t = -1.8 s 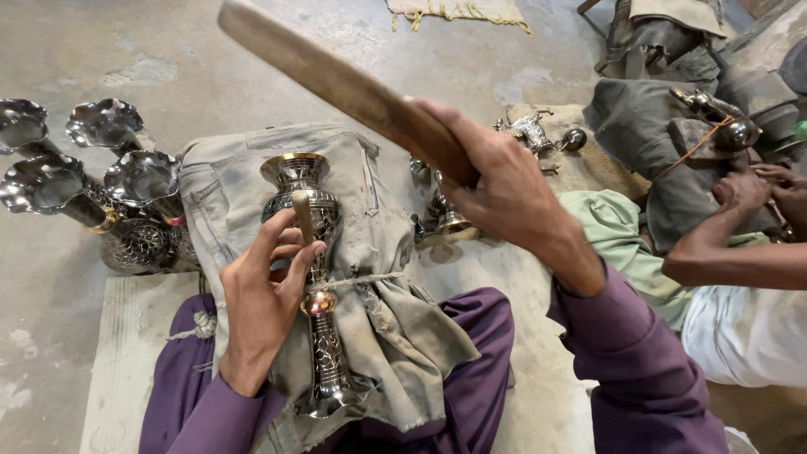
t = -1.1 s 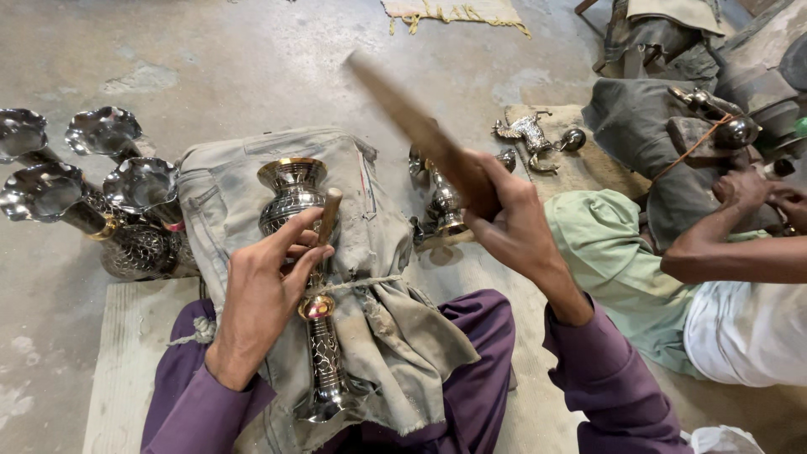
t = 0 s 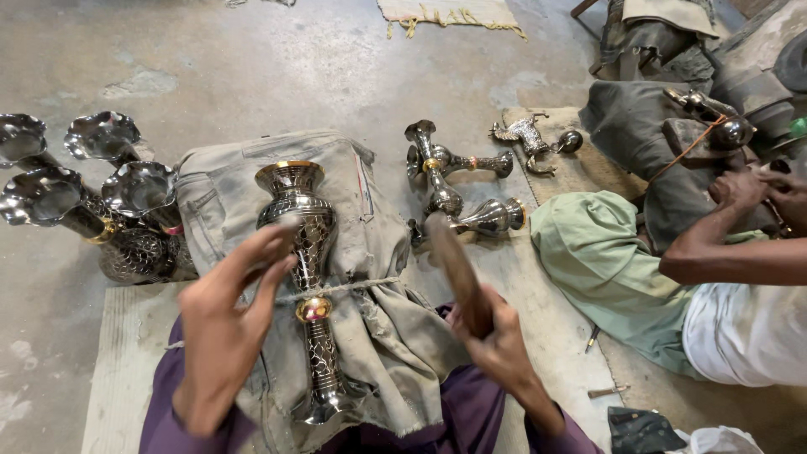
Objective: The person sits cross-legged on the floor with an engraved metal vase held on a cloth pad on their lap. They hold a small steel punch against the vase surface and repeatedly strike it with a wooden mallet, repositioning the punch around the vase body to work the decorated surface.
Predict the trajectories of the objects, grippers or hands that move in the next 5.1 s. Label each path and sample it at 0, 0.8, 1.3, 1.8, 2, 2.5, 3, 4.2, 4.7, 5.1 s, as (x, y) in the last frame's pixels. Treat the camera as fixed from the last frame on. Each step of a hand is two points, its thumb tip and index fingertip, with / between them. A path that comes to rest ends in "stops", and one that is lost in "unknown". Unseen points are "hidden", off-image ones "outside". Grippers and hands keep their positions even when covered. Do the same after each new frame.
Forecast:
long wooden mallet: (460, 280) (309, 441) (460, 261) (390, 197) (356, 114) (297, 145) (325, 151) (272, 138) (282, 135) (378, 175)
small steel punch: (285, 240) (261, 310) (266, 233) (296, 231) (297, 233) (278, 235) (265, 241) (269, 242) (275, 238) (310, 230)
left hand: (285, 264)/(281, 223) (292, 323)/(259, 297) (291, 258)/(262, 218) (305, 257)/(288, 212) (306, 257)/(291, 215) (300, 259)/(270, 223) (294, 261)/(257, 235) (299, 256)/(259, 229) (303, 256)/(264, 226) (314, 257)/(300, 216)
right hand: (455, 321)/(457, 306) (377, 424)/(351, 397) (410, 326)/(422, 305) (454, 227)/(430, 183) (451, 178)/(420, 112) (401, 156)/(335, 107) (392, 134)/(316, 131) (365, 137)/(293, 96) (404, 161)/(340, 103) (435, 181)/(402, 147)

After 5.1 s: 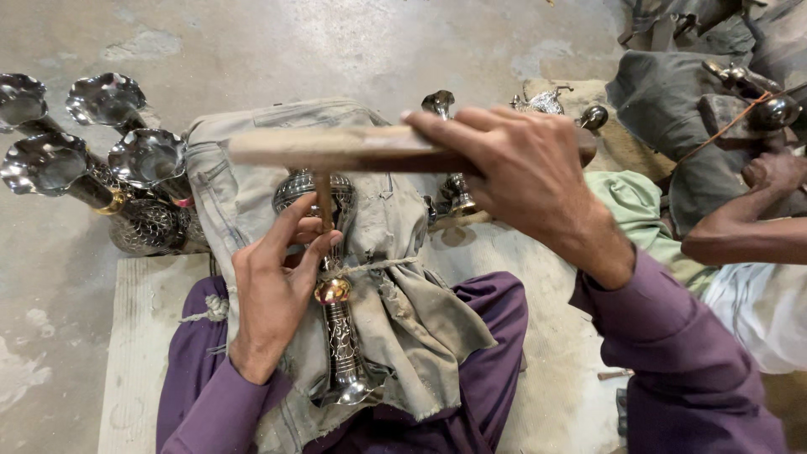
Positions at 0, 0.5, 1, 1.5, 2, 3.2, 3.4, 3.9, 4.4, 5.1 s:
long wooden mallet: (397, 149) (424, 109) (434, 157) (518, 240) (611, 252) (453, 218) (431, 206) (431, 209) (408, 186) (369, 129)
small steel punch: (325, 206) (334, 206) (349, 209) (372, 240) (335, 183) (376, 224) (376, 220) (360, 213) (303, 215) (327, 202)
left hand: (329, 234)/(315, 190) (334, 235)/(326, 188) (337, 235)/(345, 185) (351, 258)/(380, 223) (335, 225)/(331, 168) (346, 237)/(382, 210) (351, 235)/(380, 205) (343, 236)/(360, 194) (323, 227)/(288, 194) (333, 222)/(320, 178)
right hand: (457, 157)/(424, 118) (494, 184)/(482, 118) (483, 206)/(480, 160) (477, 255)/(491, 238) (474, 299)/(503, 284) (445, 250)/(456, 245) (451, 248)/(461, 232) (450, 255)/(462, 226) (458, 228)/(445, 170) (469, 175)/(441, 116)

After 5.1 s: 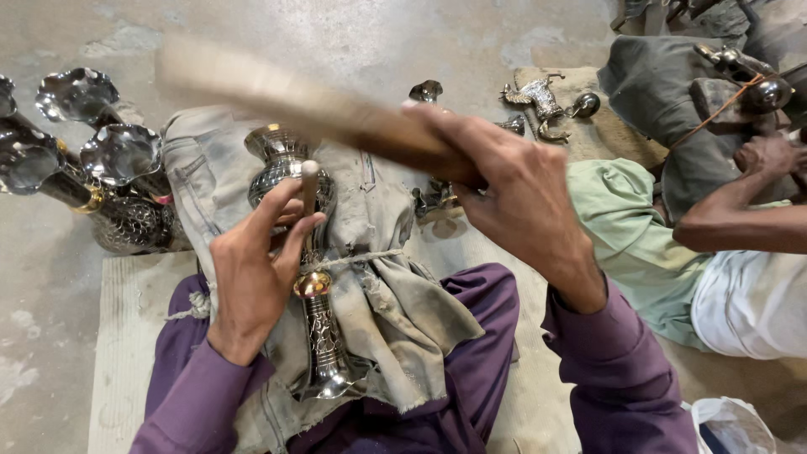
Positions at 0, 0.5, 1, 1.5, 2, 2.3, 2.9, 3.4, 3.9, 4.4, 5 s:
long wooden mallet: (347, 120) (443, 132) (496, 182) (490, 223) (454, 238) (427, 223) (384, 159) (354, 152) (374, 151) (304, 102) (352, 134)
small steel punch: (309, 195) (345, 192) (368, 212) (372, 229) (368, 237) (345, 222) (289, 202) (278, 213) (282, 212) (283, 212) (302, 206)
left hand: (316, 216)/(300, 171) (334, 220)/(341, 175) (344, 233)/(367, 196) (347, 243)/(378, 212) (340, 250)/(379, 222) (319, 246)/(354, 213) (305, 229)/(281, 188) (301, 231)/(265, 198) (303, 233)/(266, 200) (306, 231)/(269, 195) (310, 229)/(292, 188)
right hand: (452, 164)/(419, 104) (460, 206)/(464, 156) (447, 252)/(458, 238) (444, 255)/(452, 239) (441, 261)/(444, 244) (453, 253)/(455, 227) (451, 178)/(423, 139) (410, 136)/(348, 106) (440, 144)/(386, 116) (430, 157)/(393, 96) (446, 152)/(416, 107)

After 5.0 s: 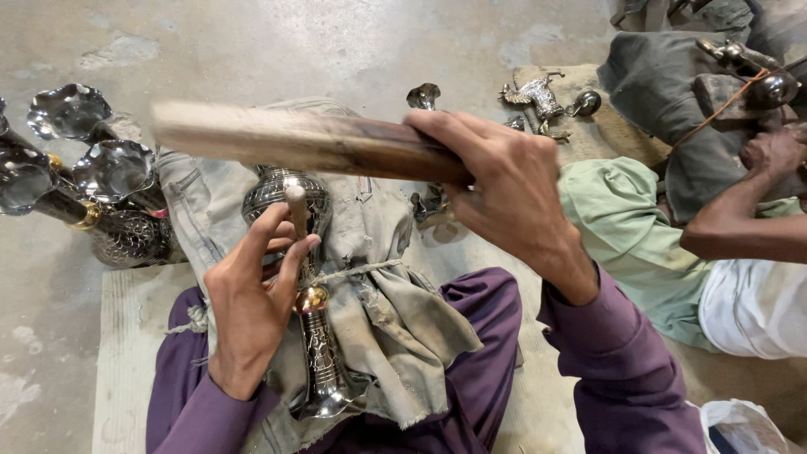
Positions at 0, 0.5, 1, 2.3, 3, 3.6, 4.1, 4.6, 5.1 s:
long wooden mallet: (347, 144) (388, 169) (404, 184) (315, 412) (521, 252) (452, 141) (387, 118) (442, 160) (437, 215)
small steel punch: (299, 217) (321, 208) (346, 212) (287, 291) (233, 212) (321, 201) (322, 197) (346, 209) (358, 229)
left hand: (308, 240)/(287, 200) (317, 236)/(313, 192) (335, 239)/(345, 198) (314, 309)/(288, 279) (262, 250)/(235, 207) (313, 226)/(317, 179) (314, 223)/(318, 175) (331, 234)/(352, 189) (324, 237)/(367, 208)
right hand: (443, 160)/(411, 116) (465, 195)/(434, 147) (449, 228)/(443, 196) (386, 397)/(365, 360) (432, 318)/(449, 302) (444, 231)/(465, 191) (440, 213)/(447, 137) (435, 235)/(446, 195) (435, 253)/(443, 227)

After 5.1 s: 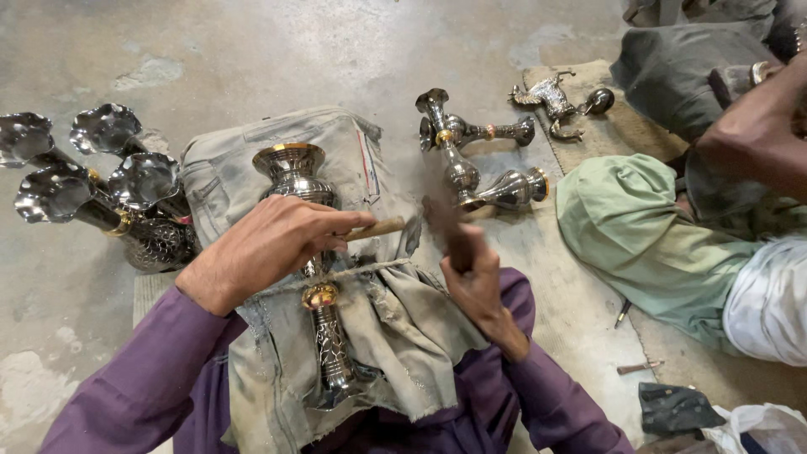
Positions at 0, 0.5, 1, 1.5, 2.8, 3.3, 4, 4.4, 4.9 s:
long wooden mallet: (448, 217) (420, 200) (432, 204) (420, 170) (374, 180) (389, 161) (375, 120) (420, 166) (463, 222)
small steel punch: (368, 231) (367, 225) (366, 221) (356, 212) (297, 224) (312, 206) (329, 203) (360, 202) (381, 221)
left hand: (335, 239)/(376, 210) (340, 234)/(375, 210) (342, 237)/(370, 206) (340, 234)/(355, 193) (309, 229)/(283, 208) (316, 221)/(300, 188) (324, 222)/(321, 185) (345, 221)/(361, 181) (349, 228)/(384, 205)
right hand: (447, 254)/(454, 229) (450, 251)/(452, 216) (462, 241)/(466, 219) (469, 221)/(469, 191) (454, 162)/(413, 140) (481, 190)/(439, 137) (451, 200)/(443, 130) (471, 218)/(470, 176) (451, 248)/(461, 230)

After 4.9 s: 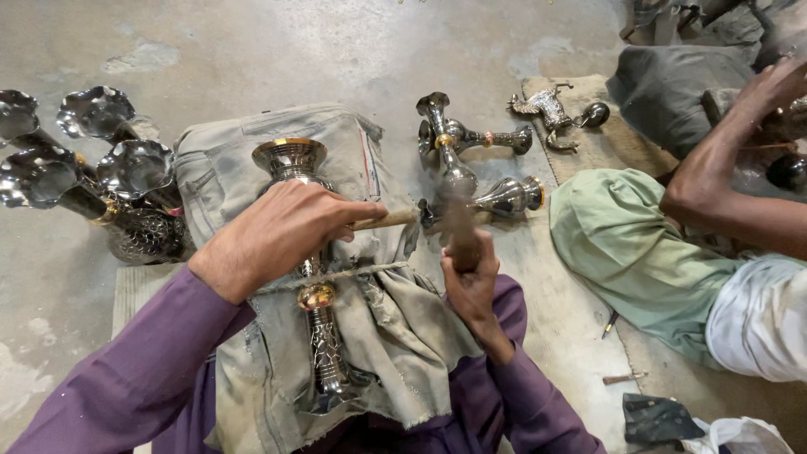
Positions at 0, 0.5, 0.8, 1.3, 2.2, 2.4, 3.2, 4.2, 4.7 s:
long wooden mallet: (459, 227) (410, 209) (482, 225) (440, 230) (530, 144) (480, 138) (418, 150) (372, 120) (475, 138)
small steel punch: (378, 222) (380, 214) (379, 225) (383, 228) (363, 203) (354, 203) (324, 196) (325, 184) (361, 193)
left hand: (345, 228)/(382, 206) (353, 228)/(386, 198) (353, 230)/(388, 207) (340, 222)/(391, 208) (345, 225)/(363, 186) (338, 220)/(351, 182) (323, 211)/(325, 162) (324, 205)/(318, 162) (343, 214)/(362, 173)
right hand: (446, 253)/(457, 235) (443, 259)/(442, 218) (444, 252)/(456, 236) (439, 252)/(447, 230) (464, 216)/(480, 179) (469, 199)/(481, 170) (475, 215)/(470, 162) (457, 164)/(447, 111) (461, 210)/(479, 170)

